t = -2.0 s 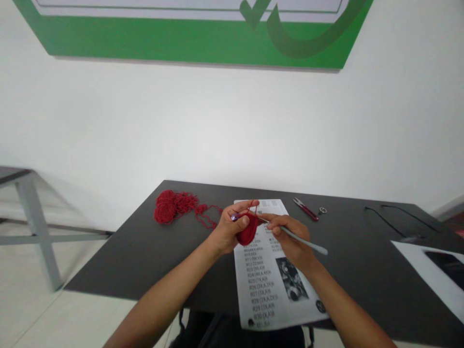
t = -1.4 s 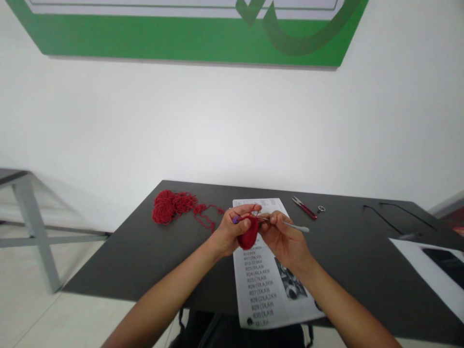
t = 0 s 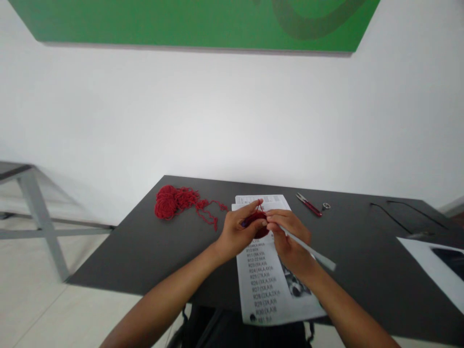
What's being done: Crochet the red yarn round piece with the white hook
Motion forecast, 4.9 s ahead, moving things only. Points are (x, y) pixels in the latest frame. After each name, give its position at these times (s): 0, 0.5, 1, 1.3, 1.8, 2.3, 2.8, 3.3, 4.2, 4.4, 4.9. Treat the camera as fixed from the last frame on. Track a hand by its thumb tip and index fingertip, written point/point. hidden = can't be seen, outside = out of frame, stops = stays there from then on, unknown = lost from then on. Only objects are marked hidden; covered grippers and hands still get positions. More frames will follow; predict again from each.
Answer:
red crocheted round piece: (258, 225) (261, 226) (251, 214) (255, 218) (261, 222) (255, 225) (251, 225) (249, 226) (259, 225) (259, 225) (259, 229)
white crochet hook: (301, 243) (294, 245) (288, 240) (295, 219) (289, 242) (295, 235) (298, 232) (296, 228) (294, 219) (298, 222) (305, 222)
left hand: (265, 220)/(261, 201) (266, 215)/(263, 202) (251, 205)/(252, 193) (257, 211)/(257, 198) (263, 216)/(262, 202) (263, 215)/(260, 202) (256, 217)/(258, 202) (250, 216)/(259, 206) (267, 220)/(264, 208) (267, 218)/(264, 205) (260, 210)/(266, 207)
right hand: (271, 224)/(265, 223) (268, 225)/(262, 218) (265, 223)/(261, 217) (282, 209)/(274, 217) (267, 217)/(261, 214) (268, 222)/(268, 222) (276, 224)/(270, 224) (280, 222)/(273, 223) (284, 211)/(277, 217) (279, 213)/(273, 211) (279, 215)/(274, 217)

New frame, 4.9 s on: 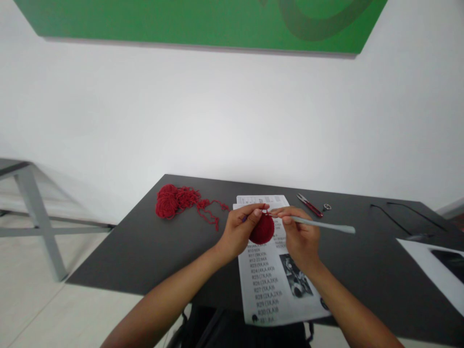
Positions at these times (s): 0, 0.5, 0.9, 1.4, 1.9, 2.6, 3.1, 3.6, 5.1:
red crocheted round piece: (262, 229) (262, 228) (263, 231) (264, 228) (264, 224) (255, 218) (253, 215) (261, 223) (253, 229)
white crochet hook: (309, 222) (309, 235) (296, 251) (295, 255) (288, 259) (290, 248) (297, 233) (297, 233) (300, 228)
left hand: (264, 210)/(268, 207) (261, 209)/(267, 207) (263, 216)/(269, 208) (261, 214)/(266, 205) (262, 221)/(267, 206) (258, 207)/(258, 201) (253, 205)/(256, 198) (261, 215)/(262, 202) (258, 219)/(261, 203)
right hand: (282, 215)/(277, 217) (277, 221)/(273, 222) (269, 226)/(263, 224) (270, 228)/(265, 223) (266, 228)/(262, 223) (265, 226)/(264, 226) (275, 218)/(265, 214) (272, 218)/(265, 221) (280, 225)/(273, 225)

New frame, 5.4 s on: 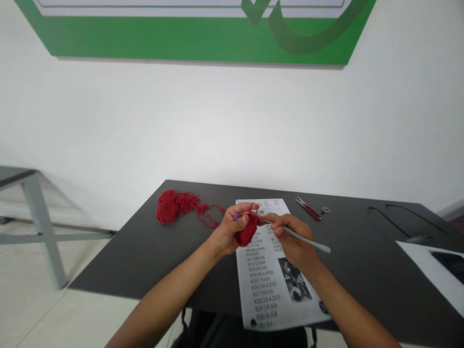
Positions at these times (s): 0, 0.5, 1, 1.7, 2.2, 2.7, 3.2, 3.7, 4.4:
red crocheted round piece: (247, 230) (258, 228) (259, 230) (258, 228) (262, 230) (264, 231) (263, 232) (261, 230) (263, 228)
white crochet hook: (293, 233) (295, 220) (305, 219) (292, 255) (303, 233) (306, 226) (305, 224) (300, 252) (282, 259)
left hand: (250, 218)/(255, 208) (265, 222)/(261, 208) (267, 224)/(264, 209) (264, 219)/(263, 207) (264, 221)/(263, 208) (265, 222)/(265, 210) (266, 222)/(264, 209) (263, 222)/(264, 210) (266, 220)/(264, 208)
right hand: (274, 230)/(271, 229) (281, 215)/(276, 217) (280, 215)/(276, 218) (266, 231)/(260, 227) (273, 221)/(267, 220) (277, 216)/(272, 218) (279, 216)/(273, 218) (270, 227)/(265, 225) (266, 228)/(261, 222)

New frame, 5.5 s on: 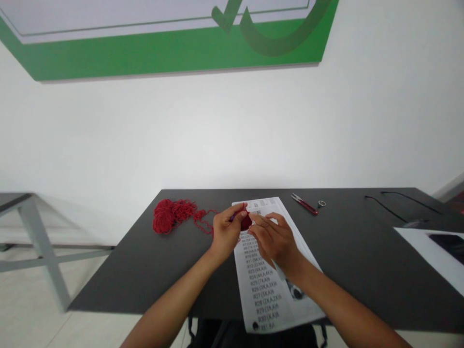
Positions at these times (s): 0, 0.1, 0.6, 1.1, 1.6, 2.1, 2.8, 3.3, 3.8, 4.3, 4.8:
red crocheted round piece: (246, 222) (246, 222) (250, 225) (254, 228) (248, 231) (243, 233) (238, 233) (237, 233) (251, 229) (256, 232) (258, 235)
white crochet hook: (275, 264) (275, 259) (284, 216) (284, 229) (286, 239) (285, 236) (284, 236) (284, 238) (286, 224) (283, 236) (285, 226)
left hand: (244, 212)/(247, 205) (244, 212)/(247, 205) (251, 217)/(251, 206) (254, 220)/(254, 206) (252, 216)/(254, 208) (249, 220)/(249, 207) (240, 218)/(246, 208) (237, 220)/(245, 210) (256, 220)/(252, 209) (256, 218)/(253, 208) (253, 224)/(255, 208)
right hand: (252, 229)/(249, 231) (253, 229)/(250, 232) (268, 212)/(262, 219) (260, 220)/(253, 221) (260, 225)/(254, 224) (260, 229)/(257, 230) (264, 231)/(259, 230) (262, 234)/(258, 234) (266, 217)/(262, 220) (258, 221)/(258, 221) (264, 221)/(262, 218)

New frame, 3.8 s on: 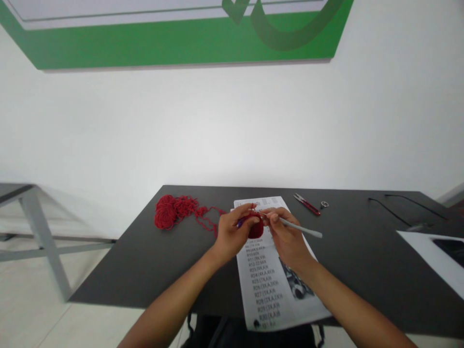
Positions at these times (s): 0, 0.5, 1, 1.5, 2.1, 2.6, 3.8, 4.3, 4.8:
red crocheted round piece: (254, 227) (260, 231) (262, 234) (262, 233) (263, 235) (259, 231) (248, 216) (255, 223) (259, 228)
white crochet hook: (291, 224) (288, 235) (290, 226) (304, 233) (310, 227) (300, 246) (290, 241) (295, 225) (281, 258)
left hand: (260, 218)/(256, 207) (260, 217)/(257, 207) (258, 223)/(259, 206) (258, 225)/(257, 205) (261, 228)/(259, 207) (262, 226)/(260, 210) (251, 212)/(251, 200) (257, 220)/(258, 209) (261, 220)/(259, 209)
right hand: (271, 216)/(267, 219) (262, 219)/(262, 220) (269, 220)/(266, 217) (273, 223)/(270, 222) (280, 221)/(275, 223) (268, 231)/(265, 231) (266, 224)/(259, 218) (275, 216)/(269, 221) (263, 229)/(259, 221)

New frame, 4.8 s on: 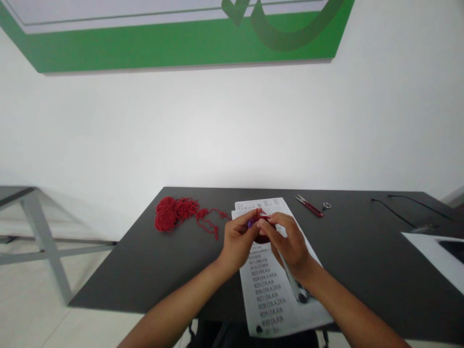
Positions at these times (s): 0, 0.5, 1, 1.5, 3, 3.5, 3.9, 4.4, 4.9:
red crocheted round piece: (261, 231) (254, 237) (250, 232) (246, 233) (263, 233) (260, 234) (260, 233) (263, 235) (263, 236)
white crochet hook: (283, 262) (296, 242) (296, 239) (295, 243) (294, 238) (292, 248) (297, 249) (311, 223) (313, 229)
left hand: (263, 222)/(261, 212) (256, 223)/(257, 216) (249, 218)/(252, 212) (244, 216)/(248, 216) (261, 228)/(259, 205) (261, 225)/(258, 204) (259, 225)/(256, 202) (261, 230)/(259, 203) (264, 232)/(262, 205)
right hand: (265, 232)/(261, 224) (268, 233)/(266, 233) (272, 232)/(267, 230) (269, 234)/(265, 233) (267, 221)/(269, 217) (266, 227)/(264, 224) (269, 229)/(267, 226) (284, 220)/(278, 222) (283, 225)/(278, 224)

